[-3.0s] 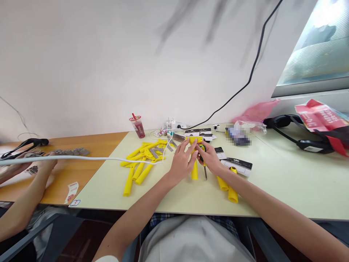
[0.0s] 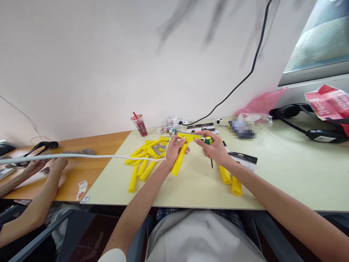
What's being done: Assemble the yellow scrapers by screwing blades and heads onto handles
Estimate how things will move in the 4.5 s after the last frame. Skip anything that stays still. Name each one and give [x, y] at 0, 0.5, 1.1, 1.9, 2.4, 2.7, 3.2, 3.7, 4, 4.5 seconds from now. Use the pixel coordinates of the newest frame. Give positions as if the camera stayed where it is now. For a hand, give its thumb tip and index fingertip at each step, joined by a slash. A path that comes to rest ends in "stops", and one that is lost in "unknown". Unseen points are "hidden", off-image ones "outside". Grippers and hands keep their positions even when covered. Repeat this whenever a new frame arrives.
yellow scraper: [182, 151] [182, 152] [159, 143] [164, 145] [164, 145] [167, 147] [178, 156] stops
green and yellow screwdriver: [209, 147] [210, 147] [181, 130] [178, 139] [178, 139] [180, 132] [184, 127] [184, 130] stops
left hand: [186, 137]/[182, 139] [185, 137]/[181, 139] [157, 131]/[158, 135] [163, 132]/[163, 136] [164, 133]/[163, 137] [167, 137]/[167, 139] [185, 145]/[179, 145] stops
right hand: [194, 140]/[195, 135] [194, 139]/[195, 133] [173, 122]/[180, 122] [172, 137]/[175, 136] [172, 136]/[175, 137] [174, 130]/[178, 130] [177, 124]/[182, 124] [177, 126]/[180, 126] stops

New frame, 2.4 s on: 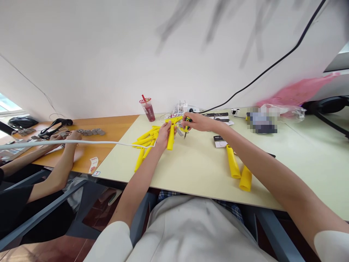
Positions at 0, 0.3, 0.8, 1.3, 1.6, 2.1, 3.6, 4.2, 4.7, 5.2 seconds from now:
yellow scraper: [172, 132] [174, 134] [185, 144] [186, 145] [186, 146] [187, 146] [187, 145] [188, 147] stops
green and yellow screwdriver: [187, 126] [191, 119] [196, 113] [196, 117] [195, 117] [195, 118] [197, 115] [196, 120] stops
left hand: [173, 119]/[171, 123] [176, 124]/[175, 126] [194, 134]/[188, 133] [196, 134]/[189, 134] [197, 135]/[189, 134] [197, 135]/[189, 134] [195, 134]/[189, 134] [197, 136]/[191, 136] stops
right hand: [181, 123]/[184, 124] [184, 116]/[188, 116] [189, 109]/[194, 110] [189, 111]/[192, 112] [188, 113]/[191, 114] [187, 113]/[190, 113] [188, 111]/[195, 112] [188, 115]/[192, 115] [187, 115]/[193, 115] [185, 117]/[190, 117]

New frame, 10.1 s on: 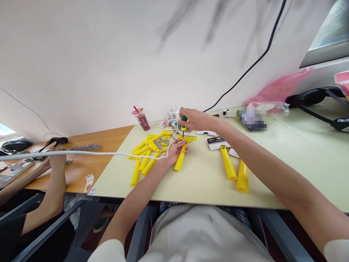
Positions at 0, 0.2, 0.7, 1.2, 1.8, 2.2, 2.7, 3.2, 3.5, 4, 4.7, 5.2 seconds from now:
right hand: [179, 124]/[180, 121] [180, 124]/[175, 120] [182, 126]/[179, 124] [178, 125]/[182, 124] [180, 125]/[180, 123] [176, 128]/[181, 123] [178, 127]/[179, 124] [178, 127]/[180, 124] [180, 129]/[178, 124] [181, 129]/[179, 125] [180, 129]/[177, 123] [175, 132]/[179, 122]

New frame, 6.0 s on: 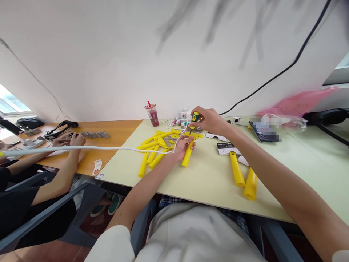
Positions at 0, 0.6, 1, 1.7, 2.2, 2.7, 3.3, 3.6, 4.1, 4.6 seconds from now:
green and yellow screwdriver: [194, 122] [192, 124] [195, 120] [176, 126] [176, 126] [178, 119] [176, 125] [184, 115] [210, 119] [206, 123]
right hand: [187, 125]/[192, 117] [188, 126]/[190, 119] [188, 122]/[196, 115] [172, 126]/[174, 123] [172, 127]/[173, 123] [175, 119]/[178, 115] [171, 124]/[174, 121] [179, 114]/[184, 109] [202, 121]/[209, 116] [200, 123]/[206, 118]

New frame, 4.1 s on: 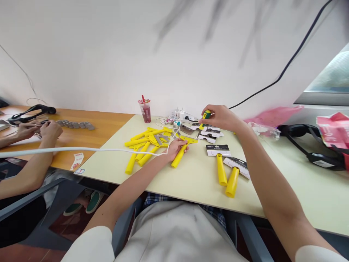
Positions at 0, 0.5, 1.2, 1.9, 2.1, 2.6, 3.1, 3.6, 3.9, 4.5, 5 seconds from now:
green and yellow screwdriver: [203, 121] [199, 124] [199, 125] [199, 126] [199, 125] [198, 126] stops
right hand: [196, 122]/[203, 118] [194, 124]/[199, 119] [193, 125]/[198, 121] [192, 126]/[198, 121] [192, 125]/[198, 121] [193, 126]/[197, 122] [193, 129]/[196, 126] [195, 129]/[194, 125] [191, 126]/[196, 124] [194, 128]/[196, 127] [195, 129]/[193, 126]

